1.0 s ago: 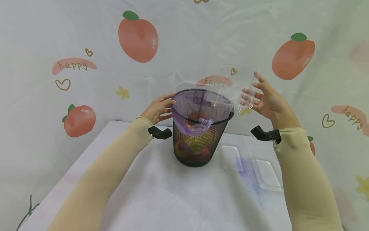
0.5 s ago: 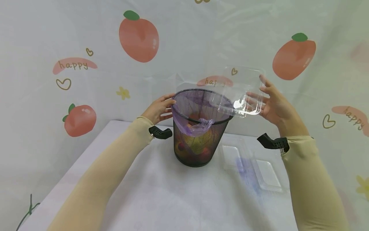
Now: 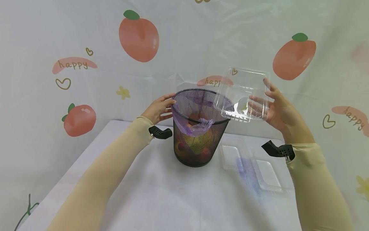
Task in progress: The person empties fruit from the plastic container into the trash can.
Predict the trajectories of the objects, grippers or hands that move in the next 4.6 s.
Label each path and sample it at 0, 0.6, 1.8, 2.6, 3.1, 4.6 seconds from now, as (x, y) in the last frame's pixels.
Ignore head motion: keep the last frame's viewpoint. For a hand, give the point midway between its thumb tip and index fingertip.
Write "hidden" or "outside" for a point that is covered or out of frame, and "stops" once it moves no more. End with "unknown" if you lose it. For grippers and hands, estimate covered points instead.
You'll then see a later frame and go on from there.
clear plastic container: (242, 95) (246, 105) (254, 126) (257, 146) (253, 161) (224, 197)
right hand: (264, 83) (267, 92) (274, 113) (274, 133) (265, 144) (234, 176)

